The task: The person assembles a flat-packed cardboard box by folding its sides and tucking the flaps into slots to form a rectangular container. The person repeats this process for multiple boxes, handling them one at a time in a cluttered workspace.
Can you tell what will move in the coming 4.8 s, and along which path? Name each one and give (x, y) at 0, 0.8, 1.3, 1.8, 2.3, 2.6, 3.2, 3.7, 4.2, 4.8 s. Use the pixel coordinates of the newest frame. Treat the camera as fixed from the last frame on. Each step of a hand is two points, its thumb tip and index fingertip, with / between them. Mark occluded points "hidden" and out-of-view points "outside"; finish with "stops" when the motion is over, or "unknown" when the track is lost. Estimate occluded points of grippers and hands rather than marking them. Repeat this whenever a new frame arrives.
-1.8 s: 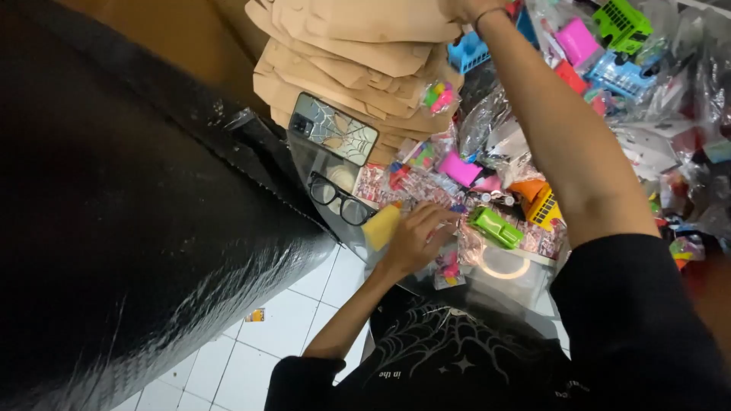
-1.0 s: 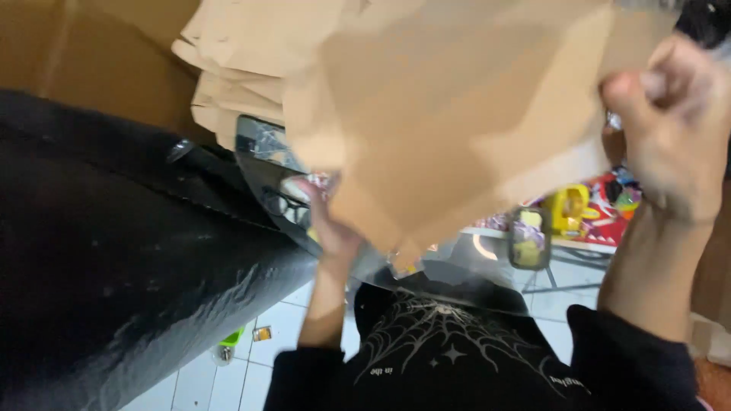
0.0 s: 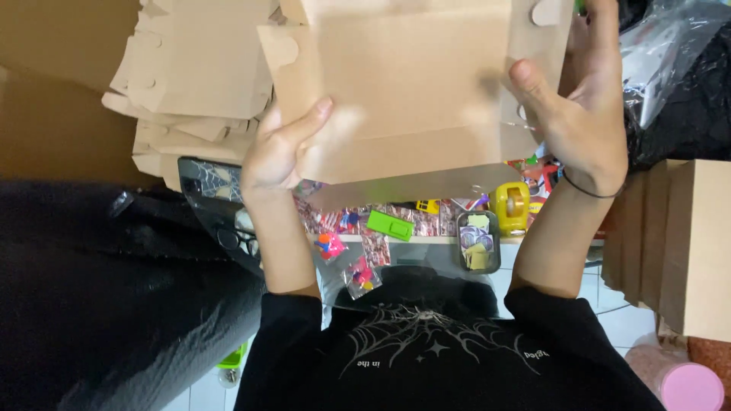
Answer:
brown die-cut cardboard box: (405, 91) (417, 90) (422, 95) (418, 100) (420, 96) (422, 99) (420, 117) (422, 127) (421, 132) (425, 134)
left hand: (327, 107)/(324, 80) (322, 79)/(295, 26) (326, 73)/(314, 25) (311, 68)/(305, 22) (296, 67)/(298, 9) (306, 71)/(316, 28) (336, 69)/(337, 58) (329, 90)/(349, 70) (332, 82)/(348, 77) (319, 108)/(351, 78)
right hand: (522, 64)/outside (532, 64)/(577, 1) (568, 50)/(558, 11) (549, 45)/(548, 15) (571, 47)/(573, 43) (548, 48)/(554, 24) (523, 52)/(536, 34) (524, 63)/(528, 59) (523, 67)/(526, 62) (514, 71)/(518, 64)

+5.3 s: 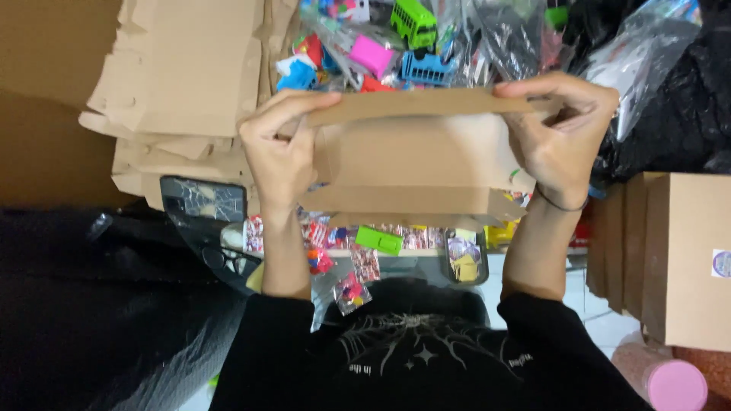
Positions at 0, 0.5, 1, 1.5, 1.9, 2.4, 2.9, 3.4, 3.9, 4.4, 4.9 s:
brown die-cut cardboard box: (411, 154) (411, 148) (407, 150) (406, 152) (412, 152) (410, 153) (405, 152) (408, 150) (421, 156) (426, 167) (424, 161)
left hand: (319, 101)/(337, 91) (312, 109)/(333, 89) (322, 104)/(333, 87) (321, 103)/(335, 90) (319, 104)/(337, 98) (304, 122)/(330, 94) (319, 104)/(331, 88) (310, 94)/(290, 58) (459, 134)/(445, 106) (437, 108)/(445, 104) (447, 103)/(444, 95)
right hand: (508, 86)/(506, 84) (500, 85)/(498, 79) (491, 90)/(498, 84) (500, 89)/(502, 85) (500, 83)/(500, 85) (496, 82)/(495, 87) (511, 89)/(498, 80) (508, 77)/(529, 73) (503, 84)/(511, 67) (483, 100)/(477, 94) (492, 77)/(492, 79)

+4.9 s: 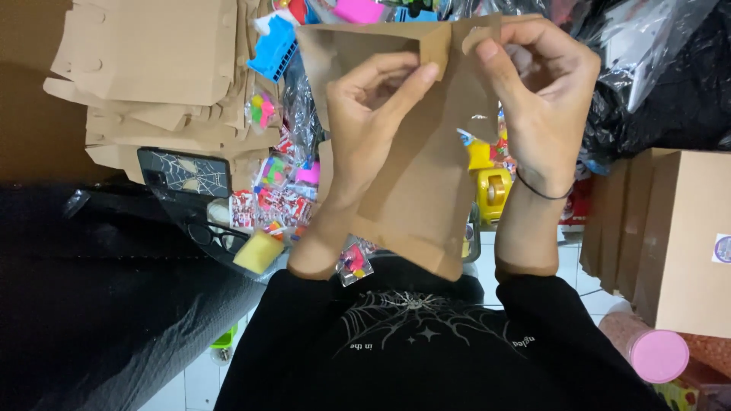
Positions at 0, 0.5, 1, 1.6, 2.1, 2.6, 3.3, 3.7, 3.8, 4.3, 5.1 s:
brown die-cut cardboard box: (405, 139) (403, 137) (400, 131) (400, 130) (399, 131) (395, 131) (395, 124) (394, 131) (394, 135) (396, 150) (398, 151)
left hand: (431, 73)/(428, 63) (447, 83)/(438, 75) (435, 78)/(438, 71) (437, 79)/(440, 71) (440, 79)/(437, 67) (431, 77)/(436, 56) (442, 81)/(443, 62) (436, 85)/(438, 64) (439, 89)/(443, 70) (425, 92)/(397, 60) (432, 88)/(429, 78)
right hand: (482, 42)/(483, 45) (464, 52)/(467, 54) (462, 52)/(461, 53) (463, 52)/(459, 54) (458, 57)/(464, 60) (465, 69)/(457, 60) (453, 73)/(452, 65) (449, 85)/(466, 42) (446, 88)/(464, 40) (453, 80)/(452, 41) (456, 65)/(456, 52)

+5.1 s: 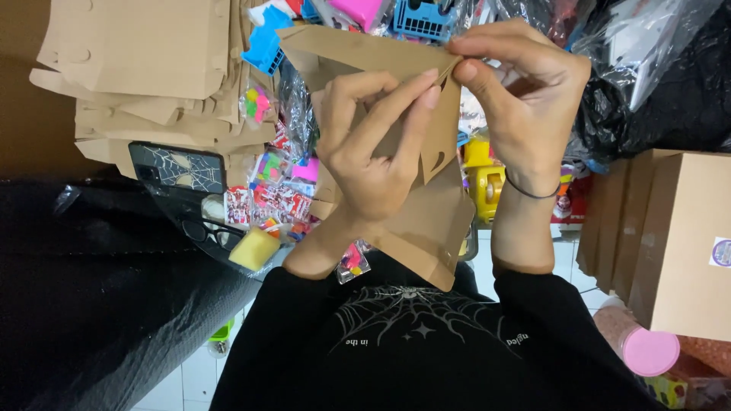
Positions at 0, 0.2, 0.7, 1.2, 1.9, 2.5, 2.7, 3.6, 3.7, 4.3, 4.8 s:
brown die-cut cardboard box: (394, 151) (398, 149) (399, 151) (401, 152) (402, 152) (401, 147) (399, 150) (401, 142) (401, 141) (420, 122) (362, 154)
left hand: (429, 86)/(427, 76) (439, 88)/(431, 80) (444, 102)/(439, 95) (449, 108)/(445, 104) (438, 108)/(436, 103) (449, 103)/(439, 97) (444, 111)/(439, 106) (462, 105)/(451, 116) (464, 113)/(450, 114) (332, 93)/(317, 65) (310, 104)/(307, 52)
right hand: (455, 62)/(456, 48) (456, 62)/(456, 53) (462, 66)/(462, 60) (470, 65)/(466, 68) (469, 72)/(470, 67) (476, 56)/(474, 70) (474, 74)/(472, 62) (483, 62)/(482, 58) (484, 59)/(485, 60) (546, 37)/(571, 38) (389, 131)/(383, 118)

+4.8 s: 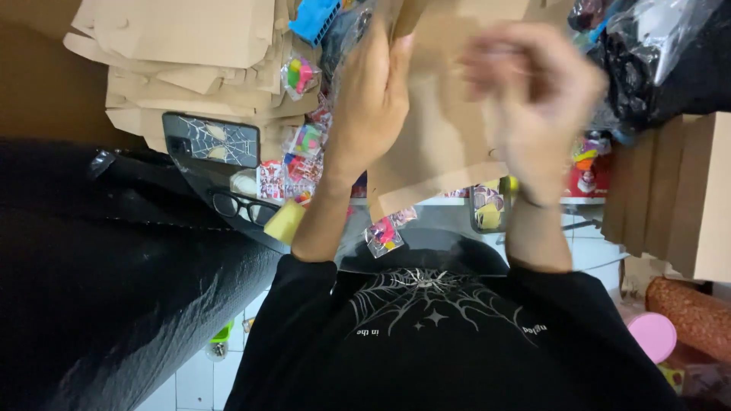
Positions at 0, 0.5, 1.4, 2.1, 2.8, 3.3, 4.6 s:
brown die-cut cardboard box: (445, 91) (438, 95) (452, 82) (454, 88) (456, 85) (463, 80) (455, 85)
left hand: (403, 37)/outside (412, 37)/outside (433, 19)/(435, 5) (449, 27)/(446, 18) (452, 29)/(448, 24) (464, 42)/outside (453, 30)/outside
right hand: (499, 49)/(487, 42) (466, 18)/(458, 12) (462, 30)/(474, 28) (469, 39)/(469, 33) (460, 43)/(466, 37) (461, 39)/(465, 45) (463, 34)/(456, 33)

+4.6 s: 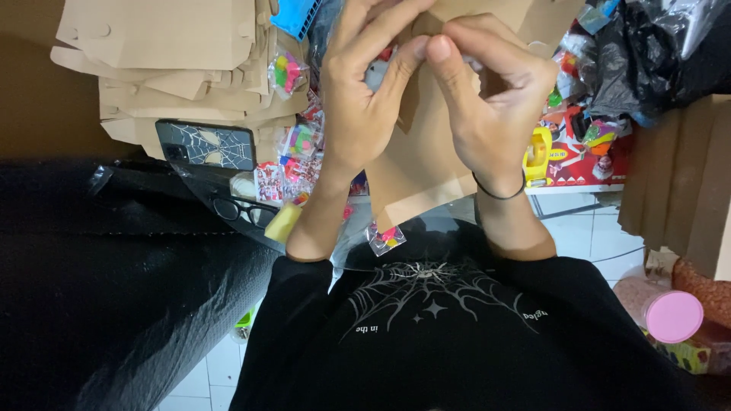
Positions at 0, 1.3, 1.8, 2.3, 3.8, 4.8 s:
brown die-cut cardboard box: (432, 97) (447, 72) (443, 77) (434, 66) (440, 67) (448, 67)
left hand: (425, 37)/outside outside (338, 5)/outside outside outside (363, 5)/outside

